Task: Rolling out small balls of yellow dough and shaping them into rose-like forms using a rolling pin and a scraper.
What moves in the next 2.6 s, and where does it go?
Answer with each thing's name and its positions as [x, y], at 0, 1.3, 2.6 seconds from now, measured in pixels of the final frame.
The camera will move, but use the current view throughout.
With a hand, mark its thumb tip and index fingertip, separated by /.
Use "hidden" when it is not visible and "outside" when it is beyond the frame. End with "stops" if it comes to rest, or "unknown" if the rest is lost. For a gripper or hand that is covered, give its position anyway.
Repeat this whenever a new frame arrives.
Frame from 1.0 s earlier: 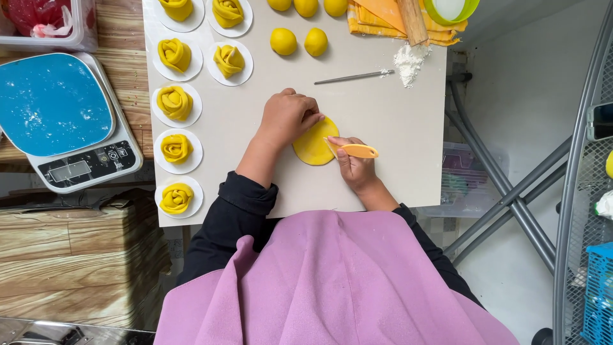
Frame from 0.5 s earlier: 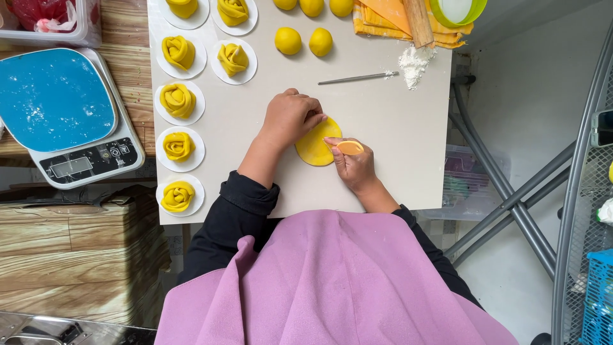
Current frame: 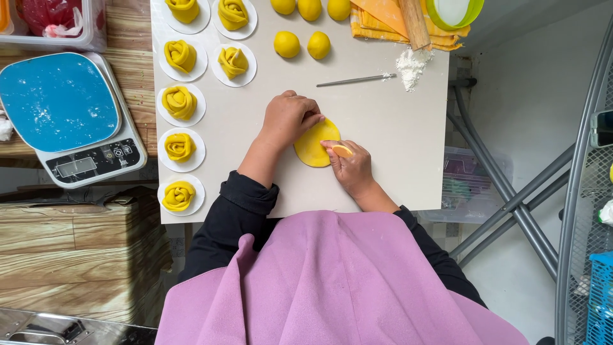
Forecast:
small knife with orange handle: [341, 150] [351, 160] [351, 159]
left hand: [317, 115]/[314, 117] [328, 127]/[322, 123] [329, 126]/[324, 121]
right hand: [327, 149]/[324, 143] [338, 158]/[333, 150] [339, 158]/[332, 153]

